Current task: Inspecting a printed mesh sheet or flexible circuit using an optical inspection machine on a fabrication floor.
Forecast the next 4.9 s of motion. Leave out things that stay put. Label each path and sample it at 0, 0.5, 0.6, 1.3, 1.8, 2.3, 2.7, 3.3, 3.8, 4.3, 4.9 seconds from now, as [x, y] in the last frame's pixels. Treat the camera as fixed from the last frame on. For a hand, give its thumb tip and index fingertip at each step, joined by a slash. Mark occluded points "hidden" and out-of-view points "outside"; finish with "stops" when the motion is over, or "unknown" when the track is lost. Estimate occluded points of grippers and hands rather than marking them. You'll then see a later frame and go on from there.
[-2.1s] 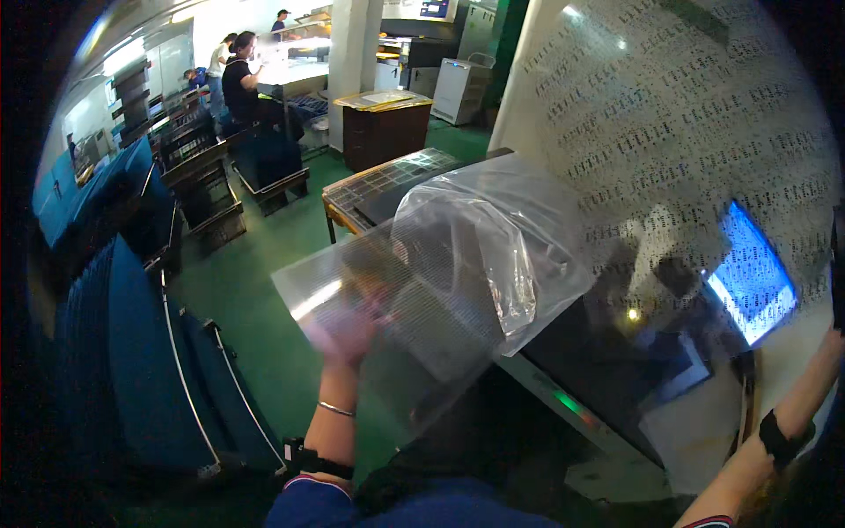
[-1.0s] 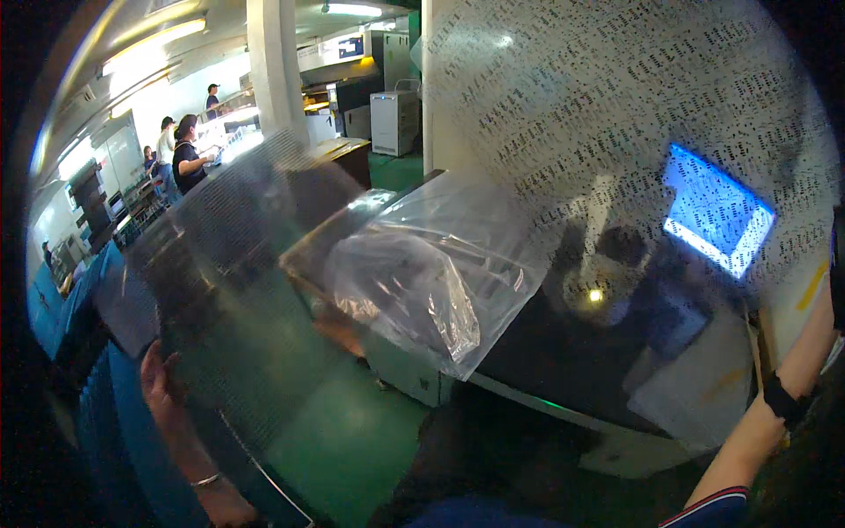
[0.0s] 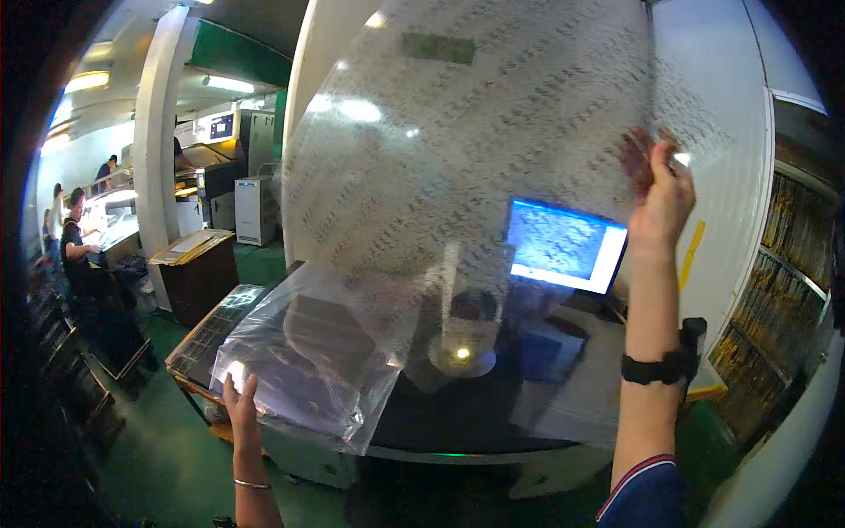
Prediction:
transparent printed film sheet: [475, 172] [248, 329] [271, 392] [282, 439] [266, 444] [267, 444] [264, 450] [283, 422] [356, 296] [412, 215] [293, 403]
transparent printed film sheet: [310, 350] [232, 358] [261, 407] [286, 446] [273, 450] [274, 450] [271, 455] [284, 443] [245, 425] [272, 425] [281, 448]
left hand: [255, 377]/[242, 368] [158, 425]/[185, 394] [151, 468]/[174, 435] [257, 507]/[236, 495] [223, 506]/[213, 495] [220, 509]/[211, 499] [222, 507]/[214, 497] [221, 513]/[215, 504] [222, 491]/[218, 481] [238, 488]/[238, 477] [216, 489]/[237, 483]
right hand: [666, 139]/[658, 127] [339, 421]/[309, 414] [347, 462]/[326, 461] [373, 495]/[345, 490] [370, 475]/[363, 473] [364, 472]/[356, 470] [364, 471]/[355, 469] [357, 363]/[358, 355] [520, 185]/[522, 165] [600, 141]/[595, 125] [404, 339]/[407, 330]

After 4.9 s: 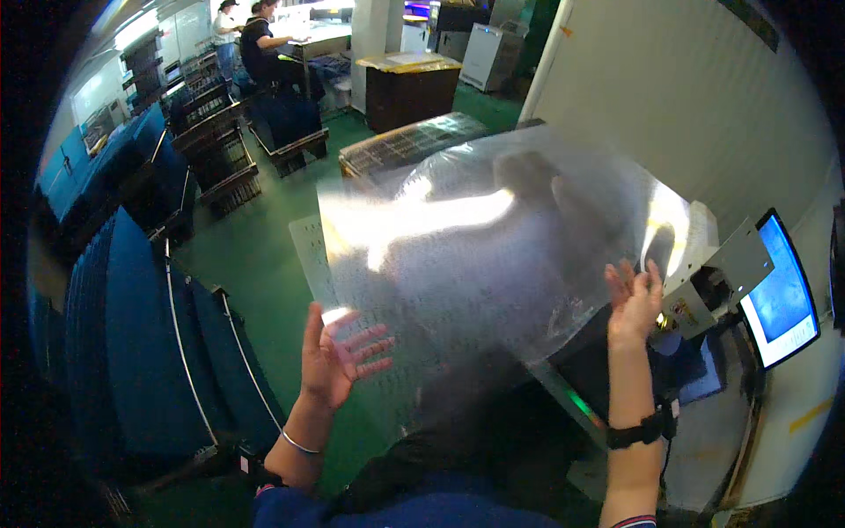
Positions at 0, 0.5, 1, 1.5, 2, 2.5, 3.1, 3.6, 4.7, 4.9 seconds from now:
transparent printed film sheet: [495, 264] [462, 299] [442, 299] [482, 329] [498, 332] [519, 315] [484, 306] [486, 321] [567, 332] [574, 330]
transparent printed film sheet: [442, 304] [456, 308] [436, 309] [478, 339] [493, 342] [517, 321] [483, 314] [484, 328] [566, 340] [573, 337]
left hand: [327, 315]/[357, 315] [336, 344]/[329, 324] [328, 344]/[326, 327] [277, 347]/[280, 329] [287, 333]/[289, 314] [330, 291]/[340, 249] [348, 310]/[340, 299] [336, 317]/[319, 298] [373, 303]/[361, 275] [388, 296]/[374, 266]
right hand: [642, 269]/[646, 261] [599, 347]/[599, 333] [563, 381]/[554, 372] [612, 386]/[577, 376] [638, 401]/[639, 379] [617, 415]/[619, 398] [582, 419]/[593, 400] [570, 445]/[563, 449] [582, 493]/[570, 500] [589, 484]/[579, 491]

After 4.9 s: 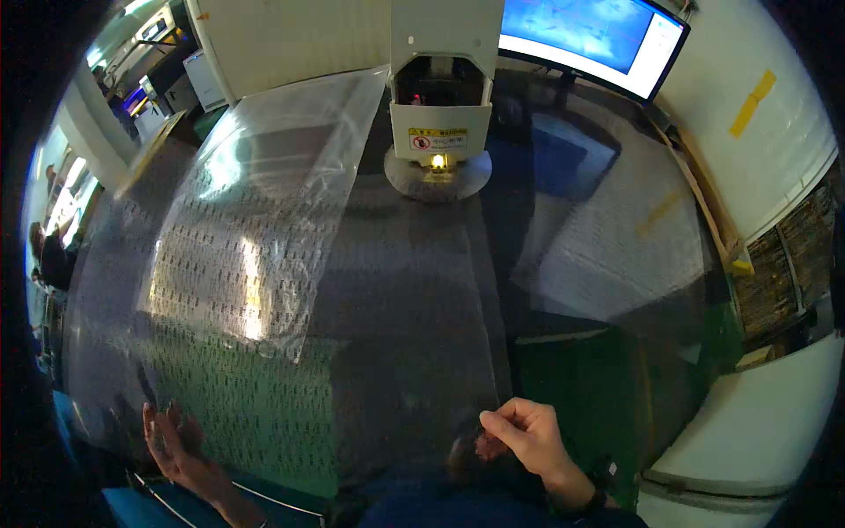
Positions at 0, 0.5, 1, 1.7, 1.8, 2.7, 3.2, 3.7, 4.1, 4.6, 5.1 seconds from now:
transparent printed film sheet: [291, 304] [287, 300] [280, 299] [275, 297] [270, 308] [251, 334] [299, 339] [306, 311] [304, 308] [285, 324] [267, 344]
transparent printed film sheet: [297, 310] [294, 307] [287, 306] [282, 303] [277, 314] [253, 340] [299, 339] [306, 317] [304, 314] [287, 331] [273, 350]
left hand: [158, 423]/[146, 408] [155, 413]/[143, 397] [156, 407]/[143, 394] [156, 408]/[144, 390] [159, 409]/[146, 391] [166, 439]/[149, 422] [175, 441]/[154, 420] [177, 416]/[153, 395] [178, 410]/[153, 388] [186, 415]/[161, 395] [197, 403]/[174, 382]
right hand: [486, 419]/[488, 428] [485, 405]/[487, 415] [486, 400]/[488, 409] [489, 396]/[491, 406] [487, 396]/[490, 405] [475, 415]/[474, 410] [491, 444]/[490, 387] [505, 414]/[503, 359] [505, 411]/[502, 355] [508, 409]/[508, 351] [512, 390]/[486, 372]

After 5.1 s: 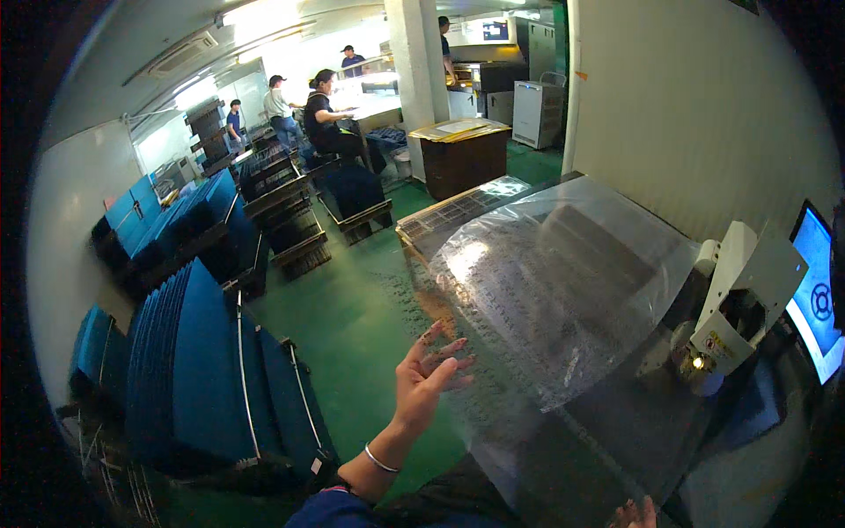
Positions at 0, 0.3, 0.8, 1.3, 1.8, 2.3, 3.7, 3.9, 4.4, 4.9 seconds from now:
transparent printed film sheet: [554, 383] [501, 395] [629, 458] [656, 498] [647, 507] [642, 514] [675, 490] [676, 489] [674, 491] [669, 481]
transparent printed film sheet: [554, 389] [499, 402] [625, 463] [652, 504] [643, 513] [637, 518] [668, 491] [669, 491] [667, 492] [662, 484]
clear plastic bag: [561, 277] [561, 277] [561, 277] [571, 270] [561, 253] [564, 273] stops
left hand: [454, 361]/[438, 325] [383, 369]/[371, 343] [449, 443]/[459, 414] [606, 380]/[621, 340] [559, 336]/[570, 315] [546, 452]/[548, 419] [569, 456]/[569, 447] [570, 456]/[570, 446] [571, 456]/[572, 446] [566, 461]/[557, 466]
right hand: outside/[629, 507] outside/[604, 503] outside unknown

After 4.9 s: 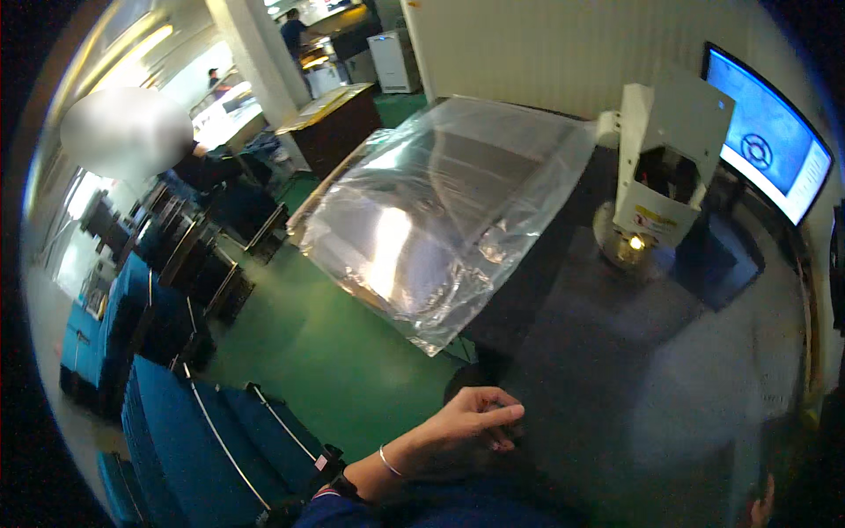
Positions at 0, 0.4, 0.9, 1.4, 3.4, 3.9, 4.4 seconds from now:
transparent printed film sheet: [654, 383] [672, 390] [680, 420] [684, 408] hidden [706, 332] [487, 270]
transparent printed film sheet: [647, 389] [665, 396] [673, 424] [677, 412] hidden [708, 349] [493, 286]
left hand: [517, 410]/[515, 416] [506, 426]/[498, 445] [511, 458]/[516, 448] [526, 441]/[534, 427] [592, 358]/[514, 227] [497, 401]/[503, 382] [347, 321]/[360, 306]

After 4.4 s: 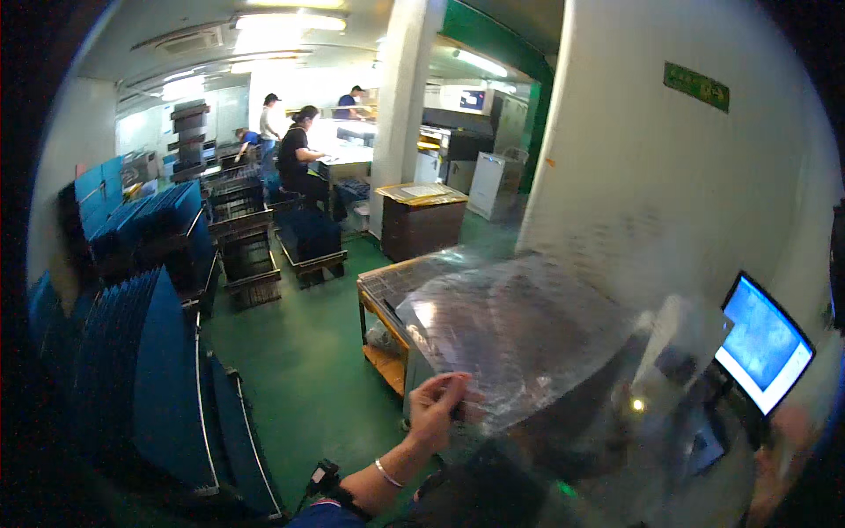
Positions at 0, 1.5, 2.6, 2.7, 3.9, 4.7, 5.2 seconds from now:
transparent printed film sheet: [607, 370] [524, 442] [526, 438] [526, 438] [537, 438] [534, 440] [525, 443]
transparent printed film sheet: [607, 376] [521, 446] [524, 442] [524, 441] [534, 441] [531, 443] [525, 449]
left hand: [458, 380]/[467, 375] [376, 432]/[377, 428] [340, 410]/[342, 399] [337, 405]/[339, 397] [353, 411]/[350, 402] [360, 414]/[360, 409] [348, 417]/[351, 406]
right hand: [775, 438]/[786, 407] outside outside outside outside/[607, 527] outside outside

